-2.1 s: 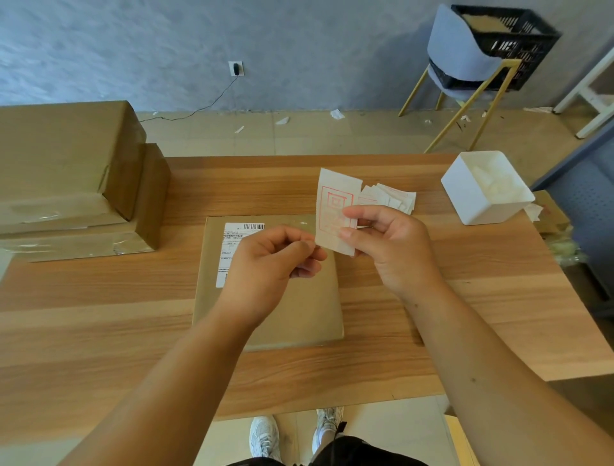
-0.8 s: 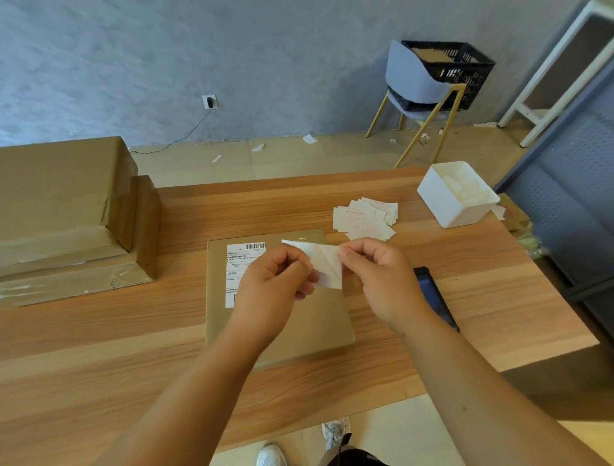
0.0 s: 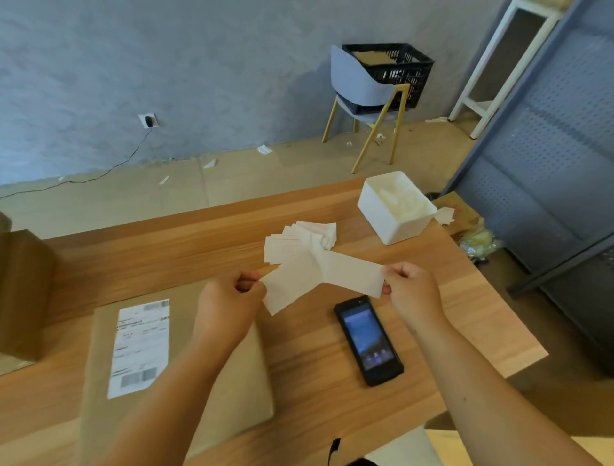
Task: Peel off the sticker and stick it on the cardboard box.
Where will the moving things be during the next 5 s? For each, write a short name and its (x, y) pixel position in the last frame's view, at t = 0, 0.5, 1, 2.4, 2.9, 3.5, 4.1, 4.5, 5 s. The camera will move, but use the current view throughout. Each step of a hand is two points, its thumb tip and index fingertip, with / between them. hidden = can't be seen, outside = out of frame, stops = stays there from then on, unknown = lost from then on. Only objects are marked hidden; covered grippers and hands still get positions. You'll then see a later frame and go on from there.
white sticker with red print: (352, 274) (449, 221) (459, 202) (204, 352) (161, 418) (130, 433) (141, 415) (139, 413) (134, 420)
translucent sticker backing paper: (291, 282) (373, 212) (409, 198) hidden hidden hidden hidden hidden hidden
left hand: (258, 282)/(264, 275) (360, 216)/(365, 212) (399, 197)/(401, 193) (202, 368)/(187, 366) (119, 430)/(132, 422) (88, 440)/(92, 415) (94, 425)/(106, 403) (93, 419)/(107, 404) (109, 423)/(108, 395)
right hand: (384, 265)/(376, 271) (458, 209)/(451, 216) (467, 197)/(464, 196) (212, 353)/(194, 354) (196, 396)/(182, 394) (162, 415)/(150, 412) (164, 402)/(162, 383) (165, 400)/(172, 402) (137, 411)/(147, 378)

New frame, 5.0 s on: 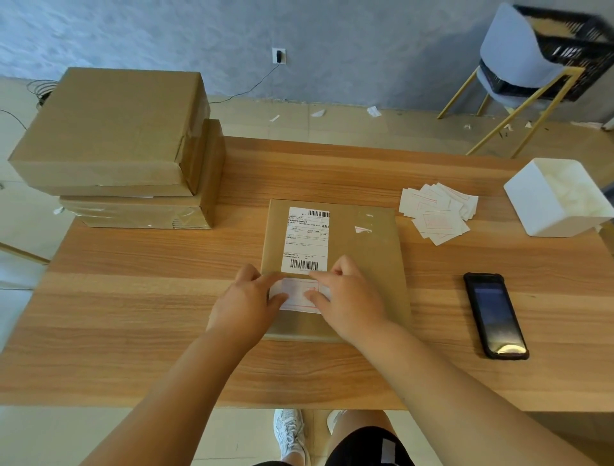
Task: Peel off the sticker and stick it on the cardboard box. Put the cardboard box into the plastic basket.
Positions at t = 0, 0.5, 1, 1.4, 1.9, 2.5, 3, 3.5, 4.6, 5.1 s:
white sticker with red print: (299, 295) (301, 294) (296, 302) (291, 315) (250, 332) outside outside outside hidden hidden
cardboard box with shipping label: (335, 266) (335, 266) (332, 269) (328, 272) (259, 267) outside outside outside outside outside
left hand: (285, 289)/(281, 269) (271, 295)/(271, 272) (272, 229)/(263, 235) (273, 228)/(270, 239) (156, 277)/(150, 260) outside outside unknown
right hand: (306, 289)/(309, 268) (331, 302)/(332, 276) (393, 227)/(406, 242) (383, 219)/(385, 233) (315, 179)/(306, 176) outside outside outside outside outside

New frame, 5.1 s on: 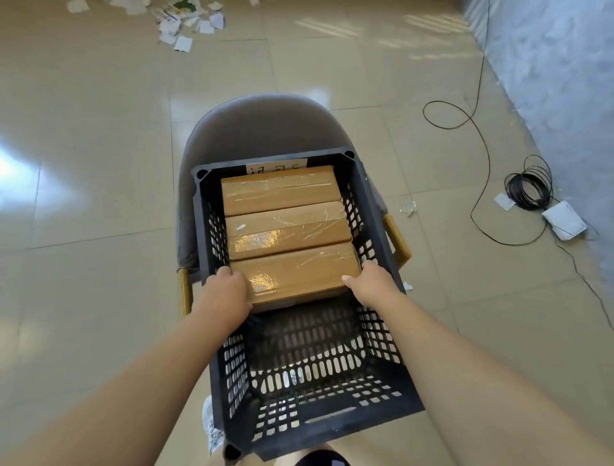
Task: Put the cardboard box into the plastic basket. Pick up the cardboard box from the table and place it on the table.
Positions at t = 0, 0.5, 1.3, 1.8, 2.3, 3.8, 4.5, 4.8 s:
left hand: (252, 299)/(240, 283) (229, 310)/(217, 297) outside outside outside unknown
right hand: (345, 274)/(361, 265) (343, 323)/(357, 308) outside unknown

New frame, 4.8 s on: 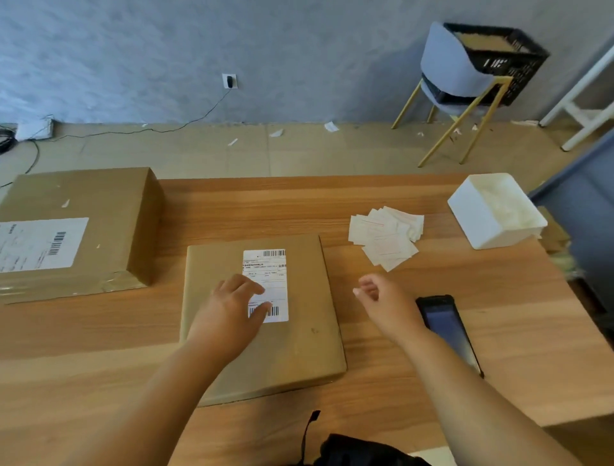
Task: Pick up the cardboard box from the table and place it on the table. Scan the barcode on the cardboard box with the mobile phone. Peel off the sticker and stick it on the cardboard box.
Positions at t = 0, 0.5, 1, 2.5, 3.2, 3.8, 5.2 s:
black mobile phone: (450, 334) (444, 334) (419, 328) (351, 343) (440, 333) (443, 324) (443, 324)
left hand: (265, 305)/(260, 292) (336, 318)/(328, 296) (313, 322)/(311, 305) (226, 342)/(214, 317) (324, 304)/(318, 292) (333, 288)/(317, 267) (335, 256)/(330, 260)
right hand: (354, 287)/(355, 278) (419, 346)/(471, 321) (393, 331)/(434, 316) (336, 375)/(365, 331) (417, 337)/(449, 324) (412, 264)/(428, 260) (392, 233)/(387, 232)

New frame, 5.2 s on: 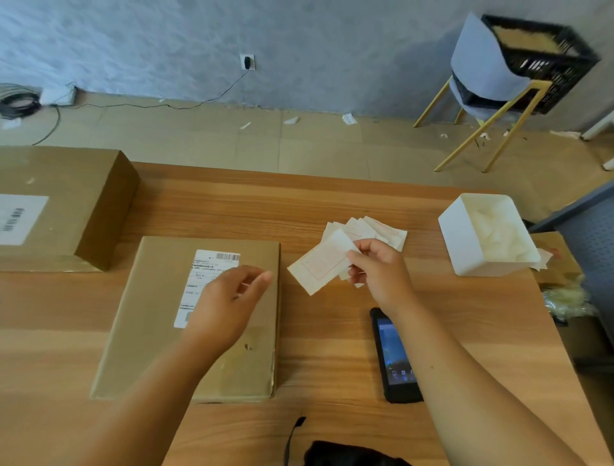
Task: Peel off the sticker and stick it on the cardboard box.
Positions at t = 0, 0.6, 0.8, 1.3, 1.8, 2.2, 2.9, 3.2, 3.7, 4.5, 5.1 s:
white sticker with red print: (323, 262) (210, 270) (201, 276) (181, 283) (173, 285) (139, 293) (207, 303) (292, 309) (454, 322) (559, 317) (489, 297)
translucent sticker backing paper: hidden hidden hidden hidden hidden hidden (182, 289) (233, 304) (333, 279) (510, 235) hidden
left hand: (270, 273)/(270, 275) (176, 297)/(180, 314) (149, 305)/(154, 314) (133, 316)/(127, 326) (133, 315)/(122, 330) (136, 315)/(131, 323) (168, 313)/(166, 325) (201, 296)/(194, 302) (329, 277)/(336, 277) (500, 227)/(499, 227) (470, 288)/(483, 284)
right hand: (348, 253)/(342, 251) (214, 289)/(214, 280) (209, 293)/(207, 278) (195, 300)/(188, 282) (186, 301)/(179, 282) (162, 307)/(150, 302) (234, 296)/(223, 305) (324, 300)/(316, 307) (478, 311)/(470, 316) (576, 304)/(581, 317) (496, 282)/(495, 292)

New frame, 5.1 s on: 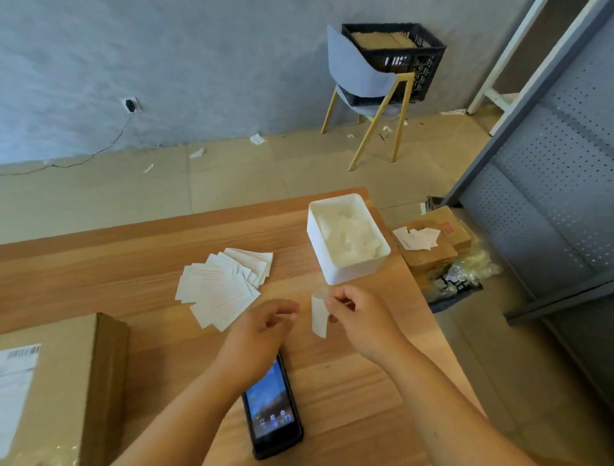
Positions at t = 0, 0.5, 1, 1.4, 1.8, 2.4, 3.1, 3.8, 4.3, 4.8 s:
cardboard box with shipping label: (48, 394) (48, 394) (48, 394) (48, 394) (48, 394) (48, 394) (48, 394) (48, 394) (24, 430) outside
white sticker with red print: (320, 313) (165, 343) outside outside outside outside outside outside outside outside
left hand: (294, 312)/(304, 304) (155, 362)/(158, 340) outside outside outside outside outside outside outside outside
right hand: (324, 296)/(322, 307) (143, 350)/(137, 364) (34, 411)/(17, 403) outside outside outside outside (40, 422)/(46, 417) (73, 337)/(110, 346) outside

